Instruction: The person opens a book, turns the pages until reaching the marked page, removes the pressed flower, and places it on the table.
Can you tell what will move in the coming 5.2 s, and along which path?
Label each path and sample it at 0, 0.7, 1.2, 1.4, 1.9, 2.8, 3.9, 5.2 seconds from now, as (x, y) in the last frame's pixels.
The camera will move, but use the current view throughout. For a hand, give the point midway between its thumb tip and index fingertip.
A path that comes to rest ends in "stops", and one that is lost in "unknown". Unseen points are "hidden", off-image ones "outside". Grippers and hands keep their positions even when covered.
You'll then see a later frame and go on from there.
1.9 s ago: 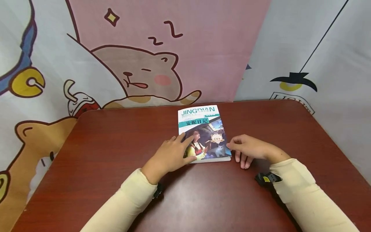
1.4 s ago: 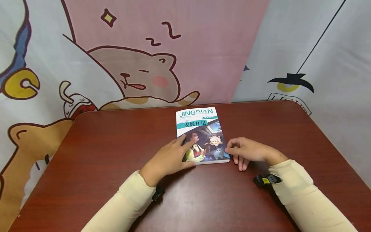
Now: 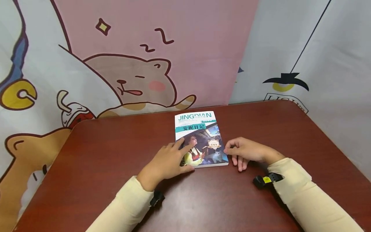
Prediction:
left hand: (199, 155) (199, 154) (199, 154) (199, 154) (198, 153) (199, 154) (201, 144) (184, 137)

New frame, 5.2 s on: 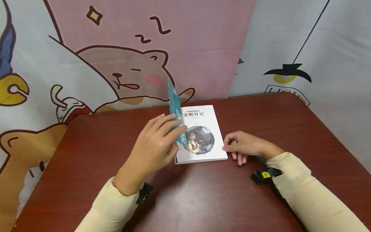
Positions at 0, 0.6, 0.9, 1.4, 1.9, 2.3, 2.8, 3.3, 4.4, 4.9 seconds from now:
paperback book with teal and white illustrated cover: (194, 131) (190, 131) (187, 132) (183, 132) (181, 134) stops
left hand: (183, 133) (178, 131) (175, 131) (168, 133) (168, 138) (181, 145) (199, 150) (199, 152) unknown

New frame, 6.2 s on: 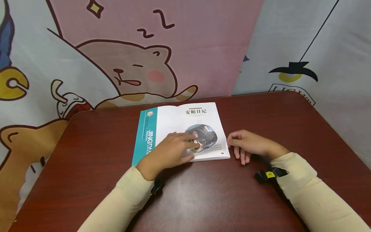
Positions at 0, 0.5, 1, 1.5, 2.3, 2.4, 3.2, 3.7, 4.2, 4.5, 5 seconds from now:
left hand: (201, 151) (205, 141) (204, 139) (199, 142) (195, 141) (194, 141) (188, 138) (188, 139) (195, 142) (200, 146) (202, 150)

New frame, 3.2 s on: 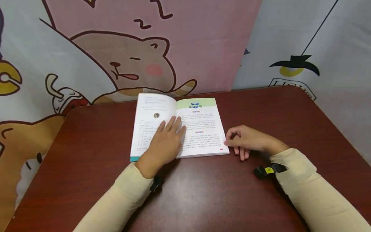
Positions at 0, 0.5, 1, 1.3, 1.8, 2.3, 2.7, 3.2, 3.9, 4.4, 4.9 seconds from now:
left hand: (187, 134) (187, 135) (194, 138) (199, 142) (202, 146) (201, 146) (201, 145) (201, 146) (201, 145) (201, 148) (198, 149)

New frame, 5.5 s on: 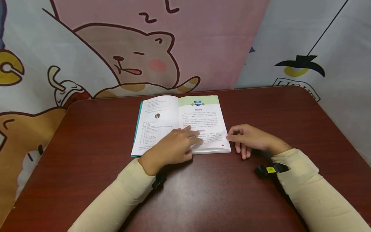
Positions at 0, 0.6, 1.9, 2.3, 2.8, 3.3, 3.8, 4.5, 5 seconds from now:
left hand: (200, 146) (202, 144) (207, 131) (204, 135) (203, 136) (203, 133) (202, 133) (199, 132) (198, 132)

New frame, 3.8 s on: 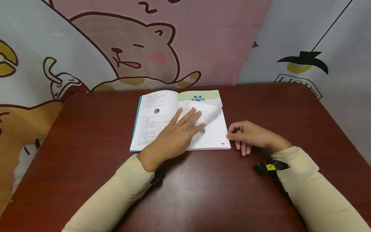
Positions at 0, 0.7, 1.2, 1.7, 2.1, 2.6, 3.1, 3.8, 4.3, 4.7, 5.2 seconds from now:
left hand: (202, 129) (200, 129) (198, 129) (197, 129) (197, 129) (196, 129) (196, 131) (196, 131) (195, 132) (198, 134) (205, 140)

